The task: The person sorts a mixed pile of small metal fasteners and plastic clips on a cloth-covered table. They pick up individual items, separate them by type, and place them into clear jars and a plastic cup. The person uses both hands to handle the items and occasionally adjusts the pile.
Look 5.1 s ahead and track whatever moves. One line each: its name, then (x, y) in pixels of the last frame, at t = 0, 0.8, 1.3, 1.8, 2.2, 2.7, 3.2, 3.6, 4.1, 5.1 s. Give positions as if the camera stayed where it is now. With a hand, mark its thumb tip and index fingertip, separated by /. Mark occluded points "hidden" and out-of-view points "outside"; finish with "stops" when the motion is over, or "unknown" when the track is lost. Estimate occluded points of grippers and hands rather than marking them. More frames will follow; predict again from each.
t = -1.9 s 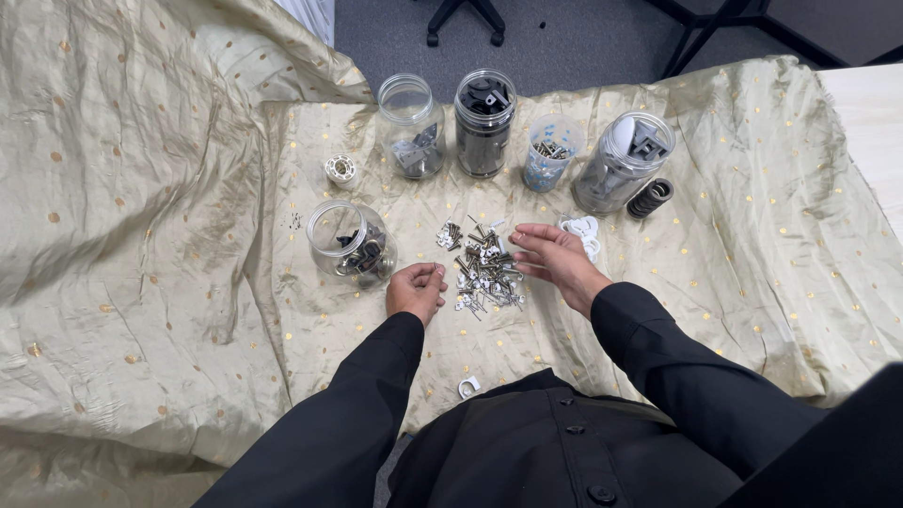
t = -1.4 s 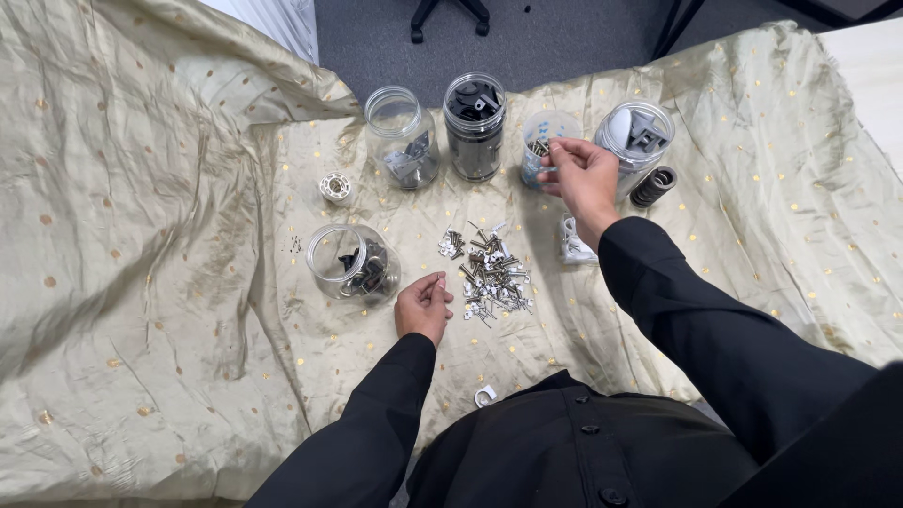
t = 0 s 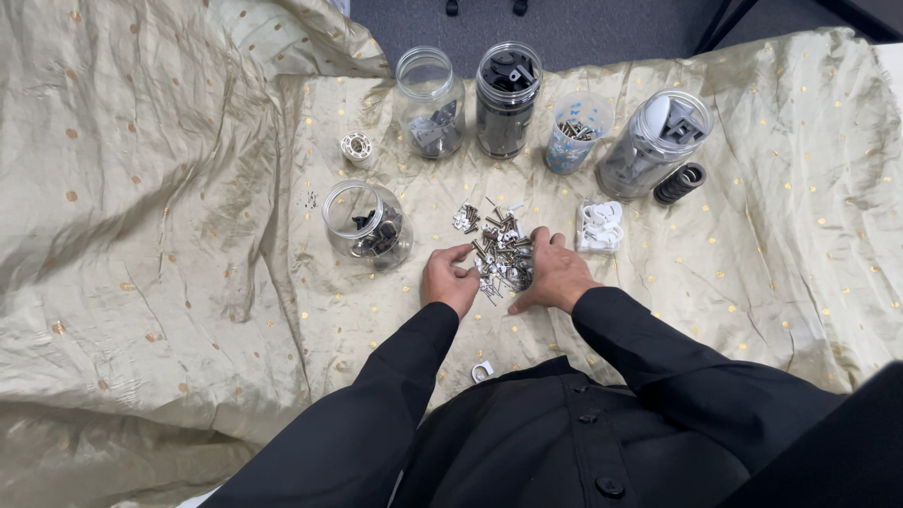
dark metal screw: hidden hidden (503, 227) (508, 217) (513, 214) (503, 215) (530, 201) (534, 196) (528, 205) (518, 212)
left hand: (475, 271)/(469, 249) (487, 239)/(483, 220) (497, 232)/(489, 226) (504, 217)/(500, 221) (511, 213)/(510, 225) (497, 212)/(509, 232) (515, 291)/(485, 232) (512, 292)/(488, 231) (486, 247)/(487, 234) (489, 250)/(482, 224)
right hand: (515, 315)/(540, 239) (524, 243)/(528, 225) (518, 236)/(525, 221) (511, 221)/(511, 207) (508, 217)/(512, 210) (511, 221)/(509, 211) (531, 206)/(528, 195) (541, 201)/(534, 196) (536, 209)/(525, 207) (534, 219)/(519, 215)

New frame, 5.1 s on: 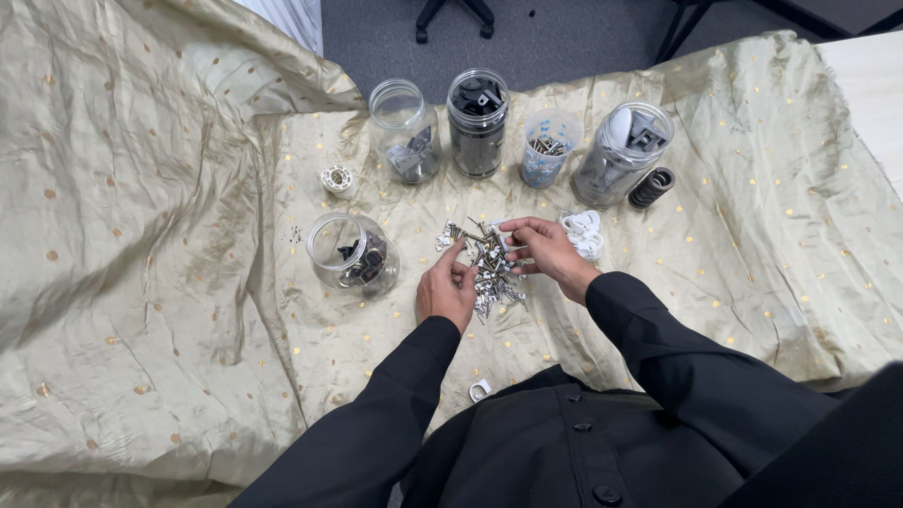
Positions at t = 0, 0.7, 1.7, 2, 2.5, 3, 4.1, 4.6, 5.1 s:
dark metal screw: (499, 229) (500, 231) (488, 229) (513, 211) (546, 158) (551, 129) hidden hidden hidden
long dark screw: hidden hidden hidden hidden hidden hidden (481, 251) (487, 242) (506, 232)
left hand: (474, 269)/(465, 244) (475, 265)/(469, 258) (462, 270)/(456, 263) (481, 292)/(451, 253) (496, 309)/(449, 250) (489, 299)/(448, 249) (482, 260)/(479, 246) (489, 256)/(481, 230) (476, 312)/(469, 285)
right hand: (516, 234)/(501, 232) (506, 229)/(499, 235) (496, 233)/(496, 231) (522, 208)/(509, 209) (554, 161)/(543, 159) (555, 125)/(556, 121) (487, 250)/(481, 257) (494, 243)/(489, 257) (510, 230)/(498, 243)

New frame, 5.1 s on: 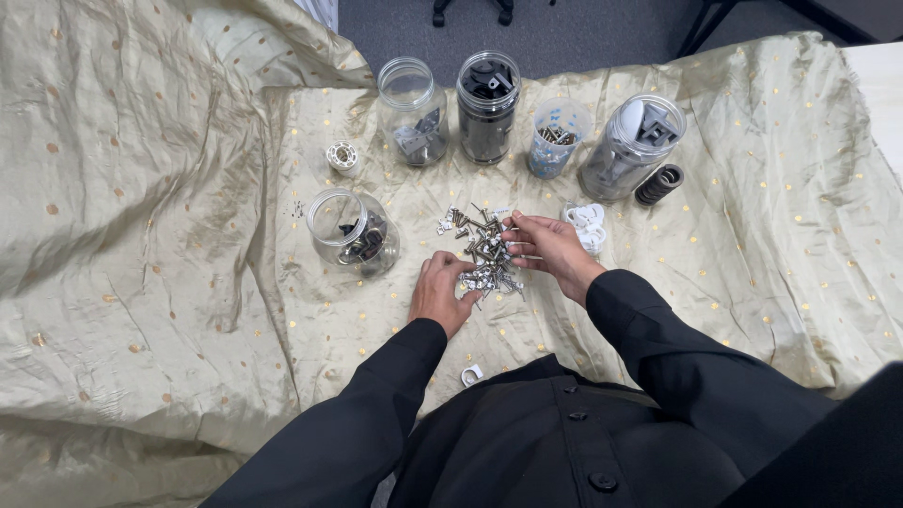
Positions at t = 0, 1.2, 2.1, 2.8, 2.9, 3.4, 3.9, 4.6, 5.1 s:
long dark screw: (512, 217) (510, 182) (541, 179) (539, 174) (547, 159) (568, 121) hidden hidden hidden
thin metal screw: hidden hidden hidden hidden hidden (462, 265) (475, 242) (498, 231) (500, 227)
left hand: (478, 296)/(473, 269) (469, 271)/(461, 274) (467, 271)/(457, 275) (461, 256)/(446, 281) (461, 256)/(447, 285) (471, 272)/(457, 277) (473, 244)/(475, 246) (498, 231)/(499, 226) (506, 234)/(500, 227)
right hand: (516, 215)/(504, 229) (522, 191)/(506, 178) (550, 169)/(537, 187) (546, 174)/(535, 170) (554, 161)/(544, 155) (572, 126)/(569, 124) (511, 212)/(508, 209) (508, 227)/(497, 236) (510, 221)/(503, 235)

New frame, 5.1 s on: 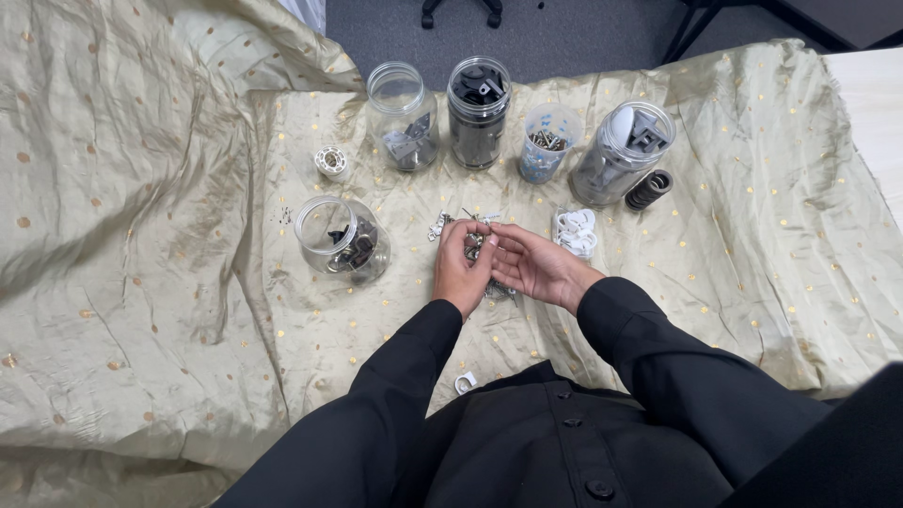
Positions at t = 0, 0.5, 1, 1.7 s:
left hand: (494, 241)/(488, 234) (498, 290)/(460, 250) (465, 290)/(458, 269) (457, 272)/(460, 266)

